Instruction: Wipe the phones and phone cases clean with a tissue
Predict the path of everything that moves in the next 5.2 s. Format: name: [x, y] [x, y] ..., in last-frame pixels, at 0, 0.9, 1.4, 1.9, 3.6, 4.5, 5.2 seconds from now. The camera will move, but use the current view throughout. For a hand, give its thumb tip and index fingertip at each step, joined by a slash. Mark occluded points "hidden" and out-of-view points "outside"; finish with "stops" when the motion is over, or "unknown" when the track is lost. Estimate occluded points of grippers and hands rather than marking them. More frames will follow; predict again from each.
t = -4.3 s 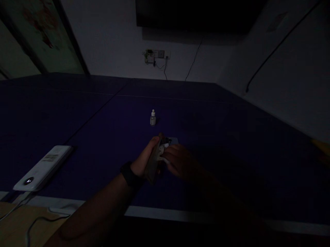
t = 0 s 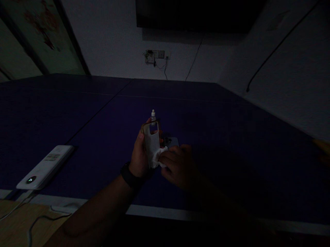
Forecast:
clear phone case with yellowed edges: [152, 144] [149, 143] [150, 145] [151, 153] [161, 157] [157, 149] [160, 149]
white tissue: [160, 156] [159, 160] [155, 164] [167, 155] [169, 162] [165, 153] [165, 152]
left hand: [144, 130]/[150, 120] [138, 134]/[144, 120] [139, 135]/[145, 121] [162, 198]/[143, 130] [168, 193]/[149, 132] [155, 140]/[166, 129] [157, 143]/[167, 130]
right hand: [162, 165]/[157, 163] [160, 165]/[152, 165] [158, 169]/[152, 171] [172, 157]/[167, 158] [164, 166]/[162, 163] [168, 159]/[161, 155] [167, 155]/[162, 155]

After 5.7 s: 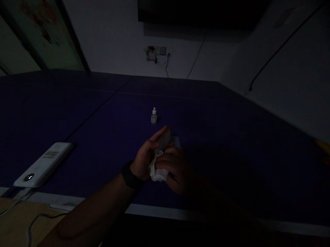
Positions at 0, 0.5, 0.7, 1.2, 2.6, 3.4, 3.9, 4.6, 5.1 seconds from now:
clear phone case with yellowed edges: [160, 148] [159, 147] [159, 147] [150, 145] [144, 146] [149, 139] [155, 137] [151, 147] [151, 151]
white tissue: [158, 170] [159, 162] [157, 170] [157, 168] [170, 152] [158, 172] [169, 153] [189, 129] [164, 146]
left hand: [158, 142]/[166, 128] [156, 141]/[163, 126] [155, 142]/[163, 126] [145, 133]/[153, 122] [131, 136]/[145, 116] [137, 137]/[142, 118] [135, 117]/[149, 121] [148, 136]/[164, 138] [152, 142]/[160, 137]
right hand: [160, 171]/[154, 171] [160, 167]/[155, 166] [160, 170]/[154, 170] [155, 170]/[155, 170] [172, 151]/[167, 154] [157, 172]/[155, 171] [172, 151]/[166, 153] [191, 135]/[186, 131] [164, 147]/[161, 147]

